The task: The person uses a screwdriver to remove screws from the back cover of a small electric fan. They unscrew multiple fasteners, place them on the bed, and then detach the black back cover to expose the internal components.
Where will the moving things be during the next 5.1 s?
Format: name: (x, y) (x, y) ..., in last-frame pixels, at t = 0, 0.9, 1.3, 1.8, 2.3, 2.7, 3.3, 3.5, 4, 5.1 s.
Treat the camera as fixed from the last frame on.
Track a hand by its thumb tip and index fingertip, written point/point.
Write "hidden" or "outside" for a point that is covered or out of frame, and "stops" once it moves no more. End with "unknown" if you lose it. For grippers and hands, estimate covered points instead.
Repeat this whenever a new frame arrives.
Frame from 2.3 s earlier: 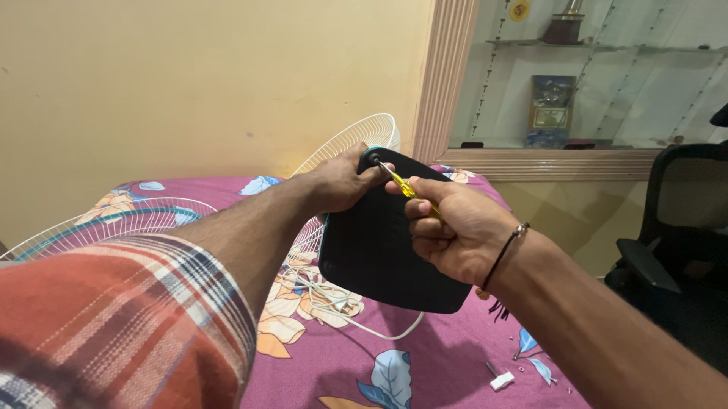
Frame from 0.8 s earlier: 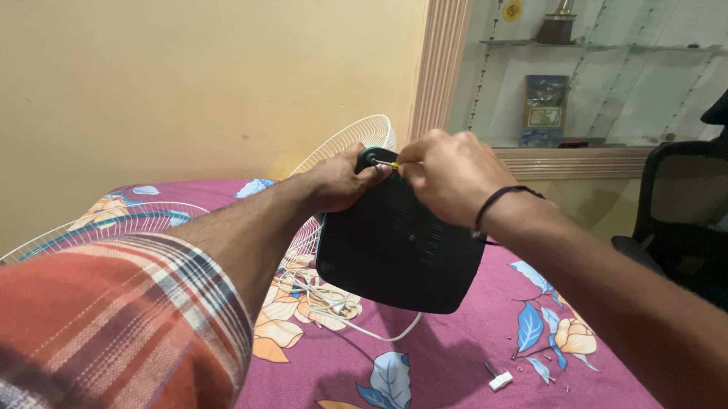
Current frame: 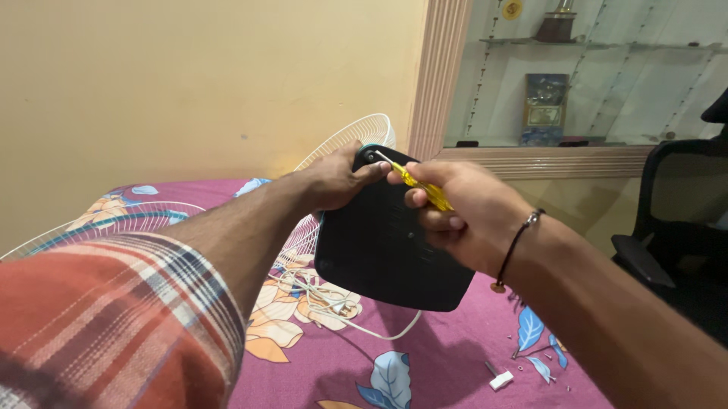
yellow screwdriver: (414, 183) (402, 183) (402, 183) (401, 184) (403, 178) (390, 165) (410, 181) (405, 183) (401, 182) (398, 187)
left hand: (387, 167)/(367, 164) (384, 168)/(369, 163) (383, 170)/(366, 164) (386, 169)/(363, 166) (384, 172)/(368, 166) (388, 206)/(373, 167) (385, 195)/(372, 164) stops
right hand: (419, 172)/(401, 185) (411, 176)/(387, 182) (411, 175)/(386, 183) (411, 179)/(384, 182) (414, 173)/(401, 188) (406, 181)/(417, 182) (422, 173)/(402, 184) (419, 177)/(392, 184) (414, 176)/(388, 182) (410, 180)/(384, 184)

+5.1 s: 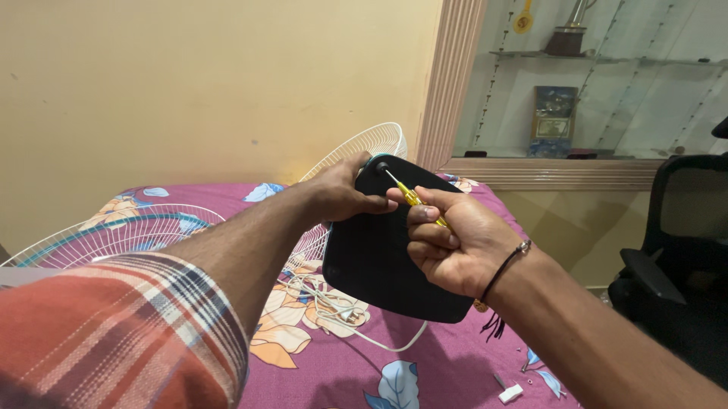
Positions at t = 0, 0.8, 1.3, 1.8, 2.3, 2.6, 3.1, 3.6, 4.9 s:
teal table fan with black base cover: (382, 237) (384, 237) (383, 236) (397, 238) (392, 283) (392, 282) (388, 275) (369, 268) (369, 272)
yellow screwdriver: (413, 198) (412, 177) (433, 183) (511, 257) (515, 385) (495, 399) outside stops
small black rubber foot: (382, 167) (384, 168) (381, 166) (370, 180) (382, 238) (381, 236) (375, 227) (367, 207) (390, 221)
small metal screw: (384, 168) (385, 168) (381, 167) (371, 180) (383, 238) (382, 236) (376, 227) (367, 207) (389, 219)
left hand: (396, 207)/(379, 169) (396, 208)/(382, 174) (392, 205)/(383, 172) (385, 217)/(371, 187) (390, 273)/(374, 228) (390, 274)/(373, 231) (385, 265)/(367, 221) (377, 243)/(361, 204) (369, 283)/(358, 239)
right hand: (421, 189)/(395, 193) (411, 179)/(412, 176) (427, 191)/(424, 176) (505, 263)/(503, 265) (507, 384)/(506, 373) (490, 403)/(495, 386) (492, 306)/(494, 307) (375, 217)/(372, 190) (392, 227)/(395, 222)

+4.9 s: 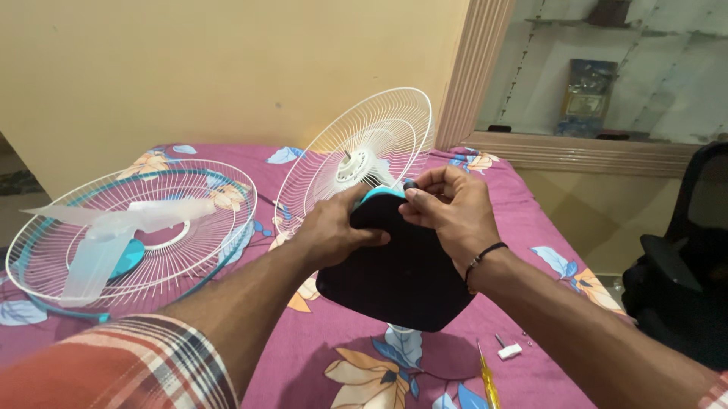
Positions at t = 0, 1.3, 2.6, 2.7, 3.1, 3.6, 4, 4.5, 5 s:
small black rubber foot: (409, 186) (452, 180) (482, 170) (483, 172) (539, 215) (598, 290) (628, 324) (602, 292) (547, 281)
small metal screw: (408, 184) hidden (480, 169) (482, 169) hidden hidden hidden hidden hidden
left hand: (386, 243)/(377, 203) (416, 177)/(415, 162) (479, 173)/(472, 169) (478, 169)/(470, 169) (471, 165)/(465, 176) (516, 202)/(513, 229) (562, 251)/(573, 246) (569, 261)/(566, 262) (520, 266)/(521, 260)
right hand: (411, 192)/(414, 188) (457, 178)/(452, 179) (490, 175)/(476, 173) (496, 174)/(482, 175) (554, 217)/(543, 218) (611, 292)/(604, 295) (631, 331)/(629, 320) (600, 302)/(600, 301) (548, 287)/(545, 281)

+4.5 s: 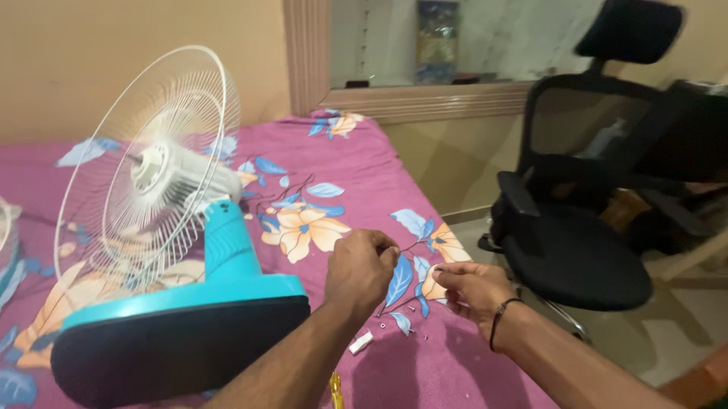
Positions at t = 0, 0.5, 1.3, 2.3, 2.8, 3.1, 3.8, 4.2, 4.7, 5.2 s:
teal table fan with black base cover: (205, 267) (205, 267) (205, 267) (205, 267) (205, 267) (205, 267) (184, 277) (193, 279) (165, 277) (169, 236)
small black rubber foot: (438, 270) (398, 263) (385, 270) stops
left hand: (394, 250)/(394, 251) (353, 263)/(356, 254) (357, 256)/(355, 253) (354, 236)/(358, 227) (321, 175)/(326, 169) (168, 198)/(177, 189) (80, 399)/(76, 328) (122, 391)/(123, 363) (50, 366)/(56, 327) (7, 248)/outside
right hand: (439, 281)/(439, 278) (400, 269)/(398, 262) (413, 271)/(406, 264) (406, 269)/(397, 267) (364, 269)/(353, 271) (325, 259)/(317, 263) (213, 330)/(249, 265) (258, 321)/(271, 275) (231, 316)/(252, 290) (240, 252)/(251, 250)

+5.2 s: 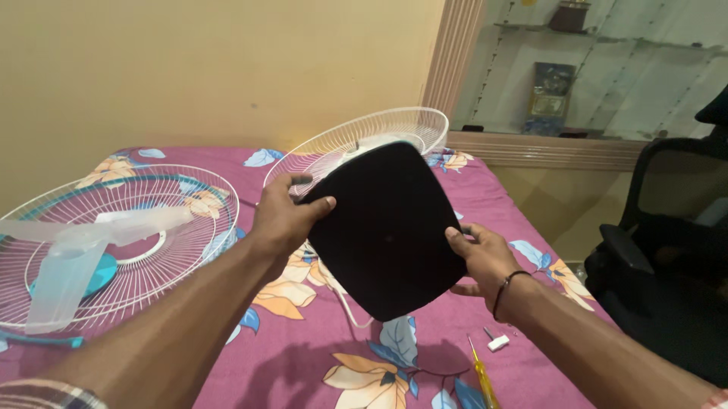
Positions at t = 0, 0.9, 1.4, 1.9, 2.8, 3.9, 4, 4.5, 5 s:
teal table fan with black base cover: (381, 218) (421, 228) (415, 241) (413, 243) (417, 233) (435, 190) (435, 189) (437, 197) (438, 198)
yellow screwdriver: (482, 375) (482, 375) (482, 375) (477, 359) (497, 244) (478, 156) (478, 154) (473, 127) (470, 131)
left hand: (332, 205)/(312, 181) (394, 215)/(384, 194) (389, 253)/(378, 230) (379, 273)/(369, 239) (385, 223)/(374, 209) (414, 122)/(391, 121) (414, 119)/(393, 112) (436, 123)/(425, 108) (439, 123)/(424, 110)
right hand: (451, 232)/(445, 235) (483, 273)/(482, 276) (485, 346)/(479, 343) (476, 378)/(484, 355) (492, 259)/(491, 242) (476, 173)/(474, 150) (475, 171)/(473, 148) (478, 131)/(465, 134) (476, 130)/(462, 145)

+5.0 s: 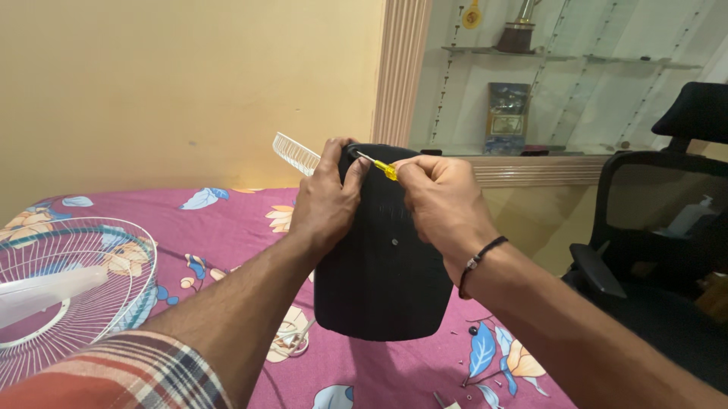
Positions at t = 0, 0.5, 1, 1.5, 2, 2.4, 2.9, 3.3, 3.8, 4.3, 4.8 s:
teal table fan with black base cover: (380, 237) (381, 237) (387, 236) (386, 243) (384, 247) (384, 254) (383, 264) (375, 261) (372, 259) (373, 257) (377, 257)
yellow screwdriver: (387, 170) (388, 172) (384, 160) (374, 157) (375, 156) (382, 157) (394, 186) (401, 208) (393, 204) (388, 194) (383, 179)
left hand: (365, 156)/(350, 141) (364, 158)/(350, 143) (363, 159)/(349, 145) (366, 165)/(348, 154) (368, 169)/(348, 154) (375, 177)/(356, 167) (377, 189)/(361, 183) (370, 187)/(354, 173) (364, 186)/(353, 174) (362, 182)/(346, 168) (369, 181)/(352, 170)
right hand: (401, 166)/(388, 183) (402, 171)/(388, 184) (394, 152)/(384, 170) (383, 148)/(394, 161) (389, 152)/(388, 157) (394, 164)/(380, 156) (402, 180)/(396, 182) (418, 202)/(388, 212) (408, 200)/(383, 208) (401, 189)/(383, 200) (398, 167)/(393, 183)

